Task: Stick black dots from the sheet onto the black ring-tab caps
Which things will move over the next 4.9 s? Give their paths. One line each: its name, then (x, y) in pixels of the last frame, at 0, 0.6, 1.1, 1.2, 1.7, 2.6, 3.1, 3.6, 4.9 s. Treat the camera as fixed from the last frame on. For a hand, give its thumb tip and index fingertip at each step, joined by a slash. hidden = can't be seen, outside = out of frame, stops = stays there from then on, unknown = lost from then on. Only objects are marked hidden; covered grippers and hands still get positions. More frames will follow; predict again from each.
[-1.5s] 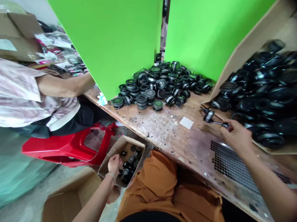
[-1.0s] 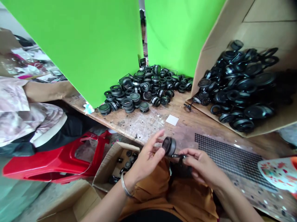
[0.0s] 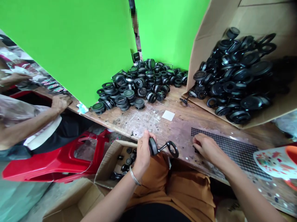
black ring-tab cap: (159, 147) (159, 155) (157, 153) (158, 153) (163, 151) (159, 153) (160, 155) (168, 157) (166, 155)
left hand: (146, 130)/(156, 142) (151, 136)/(160, 150) (148, 135)/(157, 148) (149, 135)/(157, 148) (151, 132)/(159, 145) (150, 136)/(158, 149) (153, 137)/(158, 148) (172, 162)/(166, 154) (161, 142)/(168, 148)
right hand: (196, 144)/(196, 147) (166, 157)/(165, 161) (165, 168)/(157, 160) (173, 163)/(167, 155) (195, 146)/(195, 149) (173, 154)/(169, 152) (177, 159)/(171, 153) (195, 147)/(192, 147) (172, 148)/(172, 150)

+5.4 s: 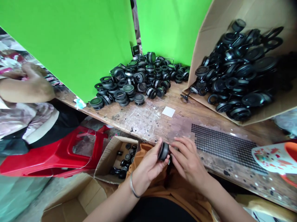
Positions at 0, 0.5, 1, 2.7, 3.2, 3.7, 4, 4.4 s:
black ring-tab cap: (165, 152) (170, 150) (167, 147) (168, 144) (168, 145) (167, 170) (159, 176) (148, 164)
left hand: (161, 139)/(166, 144) (165, 135)/(169, 143) (158, 134)/(164, 140) (159, 132)/(164, 140) (158, 133)/(163, 139) (167, 145)/(177, 153) (157, 146)/(175, 152) (145, 141)/(157, 152)
right hand: (175, 155)/(168, 149) (198, 142)/(197, 145) (195, 143)/(196, 145) (179, 152)/(173, 145) (181, 151)/(176, 145) (171, 150)/(167, 149) (153, 167)/(148, 154) (153, 135)/(149, 130)

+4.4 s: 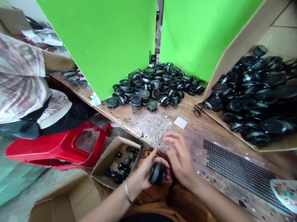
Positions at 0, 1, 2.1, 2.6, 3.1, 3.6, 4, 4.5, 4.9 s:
black ring-tab cap: (200, 109) (213, 105) (178, 156) (178, 167) (175, 170) (175, 168) (182, 165) stops
left hand: (155, 148)/(167, 162) (116, 142)/(118, 144) (172, 143)/(174, 148) (170, 147)/(176, 159) (175, 153)/(179, 165) (174, 152)/(178, 161) (178, 149)/(181, 159) (177, 146)/(180, 157) (178, 149)/(180, 160)
right hand: (170, 145)/(165, 139) (222, 106)/(223, 105) (211, 158)/(209, 160) (205, 162)/(206, 165) (182, 163)/(182, 168) (183, 167)/(178, 163) (213, 163)/(211, 163) (210, 162)/(210, 165) (197, 168)/(196, 170)

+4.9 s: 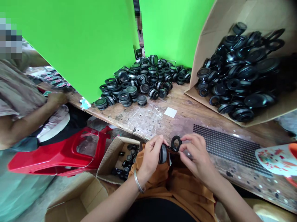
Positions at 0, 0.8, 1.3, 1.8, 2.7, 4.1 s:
black ring-tab cap: (168, 150) (163, 148) (164, 152) (171, 169) (161, 151) (163, 152)
left hand: (164, 136)/(168, 146) (159, 135)/(163, 141) (160, 135)/(161, 140) (165, 153)/(176, 164) (152, 132)/(158, 145) (155, 135)/(158, 145)
right hand: (184, 150)/(183, 153) (176, 156)/(170, 149) (174, 158)/(167, 150) (183, 151)/(179, 157) (194, 149)/(195, 152) (180, 162)/(177, 154)

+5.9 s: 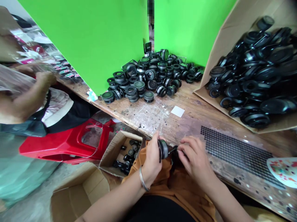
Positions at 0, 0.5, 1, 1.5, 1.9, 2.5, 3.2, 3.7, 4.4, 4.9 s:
black ring-tab cap: (167, 150) (168, 147) (172, 142) (175, 137) (167, 134) (167, 133) hidden hidden hidden hidden
black ring-tab cap: (238, 112) (238, 112) (238, 112) (238, 112) (238, 112) (238, 112) (238, 112) (234, 112) (180, 138) (173, 141)
right hand: (181, 150)/(178, 150) (180, 157)/(177, 147) (182, 167)/(177, 157) (174, 138)/(178, 135) (168, 131)/(170, 130) (170, 121)/(166, 115) (203, 113)/(205, 105) (230, 113)/(230, 107) (175, 145)/(181, 134) (216, 145)/(214, 148)

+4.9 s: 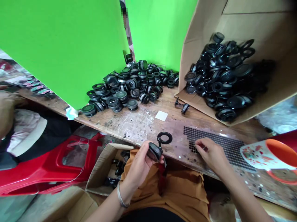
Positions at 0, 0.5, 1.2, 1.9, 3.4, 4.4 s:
black ring-tab cap: (157, 147) (155, 157) (154, 165) (157, 160) (155, 163) (166, 161)
left hand: (149, 143)/(154, 146) (143, 141)/(152, 153) (148, 148)/(156, 160) (149, 144)/(155, 158) (148, 143)/(155, 157) (155, 143)/(166, 150)
right hand: (197, 144)/(195, 147) (192, 147)/(192, 150) (162, 166)/(160, 170) (194, 144)/(193, 147) (165, 161)/(160, 159) (192, 144)/(192, 146)

